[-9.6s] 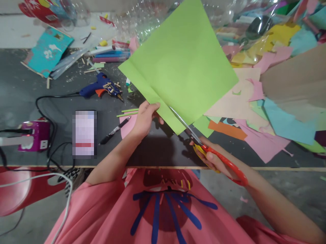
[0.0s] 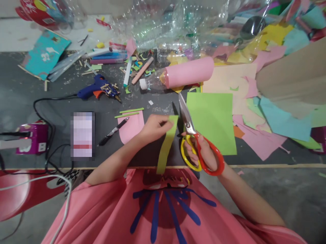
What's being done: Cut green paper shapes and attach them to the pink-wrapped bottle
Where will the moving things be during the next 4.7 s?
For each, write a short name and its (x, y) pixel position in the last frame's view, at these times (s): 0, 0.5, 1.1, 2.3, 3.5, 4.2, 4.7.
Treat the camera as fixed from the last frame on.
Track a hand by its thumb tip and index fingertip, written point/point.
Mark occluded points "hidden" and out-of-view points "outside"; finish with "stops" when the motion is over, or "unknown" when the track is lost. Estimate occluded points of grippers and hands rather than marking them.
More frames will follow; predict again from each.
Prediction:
scissors with red and yellow handles: (195, 138) (248, 123) (239, 119) stops
green paper strip: (167, 144) (173, 155) (174, 150) (183, 103) (183, 109) stops
left hand: (174, 120)/(170, 130) (182, 140)/(189, 138) (183, 131)/(182, 133) (177, 117)/(176, 115) (165, 106)/(164, 106) (167, 107)/(165, 102) (168, 109)/(167, 105)
right hand: (198, 134)/(185, 138) (237, 129)/(242, 118) (217, 125)/(213, 123) (176, 105)/(175, 105) (172, 110)/(174, 118) (173, 108)/(174, 116) (173, 108)/(176, 112)

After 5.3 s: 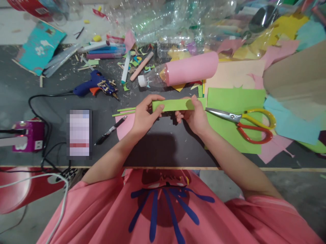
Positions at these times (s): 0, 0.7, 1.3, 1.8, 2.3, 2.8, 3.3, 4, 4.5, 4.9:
green paper strip: (179, 105) (180, 107) (180, 107) (180, 107) (184, 107) (185, 105) stops
left hand: (167, 105)/(163, 102) (167, 107)/(164, 104) (170, 107)/(164, 105) (168, 107)/(164, 104) (167, 103)/(165, 101) (165, 102)/(159, 107) (162, 103)/(158, 110) (164, 101)/(158, 107) (165, 104)/(158, 100) (161, 105)/(162, 103)
right hand: (189, 95)/(179, 105) (172, 108)/(175, 120) (172, 107)/(174, 120) (171, 110)/(174, 119) (174, 106)/(180, 112) (176, 105)/(182, 111) (178, 103)/(181, 112) (178, 103)/(181, 112) (180, 102)/(183, 110) (180, 102)/(183, 110)

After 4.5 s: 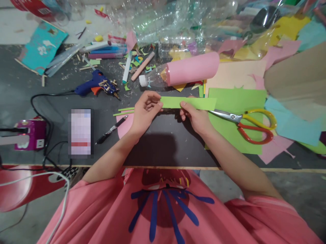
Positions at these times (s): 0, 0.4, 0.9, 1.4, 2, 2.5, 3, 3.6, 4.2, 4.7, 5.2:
green paper strip: (187, 103) (187, 103) (187, 103) (181, 109) (175, 102) (176, 105) (178, 107) (175, 106) (165, 111) (165, 111) (170, 105)
left hand: (165, 104)/(159, 100) (162, 105)/(163, 103) (162, 105)/(164, 99) (174, 111)/(170, 108) (169, 105)/(166, 101) (169, 108)/(167, 103) (171, 109)/(169, 104) (169, 107)/(169, 103) (175, 112)/(170, 108) (175, 112)/(171, 107) (157, 95)/(167, 104)
right hand: (180, 101)/(184, 110) (181, 102)/(183, 110) (180, 101)/(183, 111) (173, 108)/(177, 117) (175, 109)/(176, 114) (175, 109)/(177, 110) (178, 107)/(176, 110) (174, 108)/(174, 115) (175, 109)/(176, 115) (175, 109)/(177, 116) (179, 103)/(182, 112)

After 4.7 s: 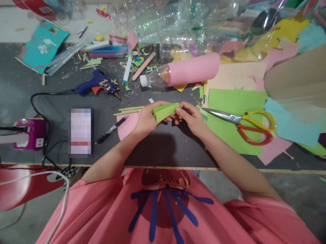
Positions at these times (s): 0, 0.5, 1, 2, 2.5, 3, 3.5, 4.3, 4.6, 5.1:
green paper strip: (166, 111) (171, 105) (170, 105) (172, 108) (171, 106) (167, 128) (171, 127) (170, 112) (172, 114) (171, 117)
left hand: (176, 112)/(171, 108) (157, 95)/(168, 104) (171, 106)/(167, 101) (167, 110)/(168, 102) (168, 109)/(166, 102) (171, 116)/(167, 121) (170, 119)/(168, 122) (165, 103)/(161, 103) (169, 109)/(167, 104) (164, 107)/(163, 107)
right hand: (176, 109)/(178, 116) (179, 104)/(182, 113) (179, 104)/(182, 113) (181, 103)/(186, 111) (180, 103)/(184, 111) (171, 119)/(176, 124) (172, 118)/(174, 122) (169, 117)/(174, 120) (170, 115)/(179, 121) (166, 123)/(177, 126)

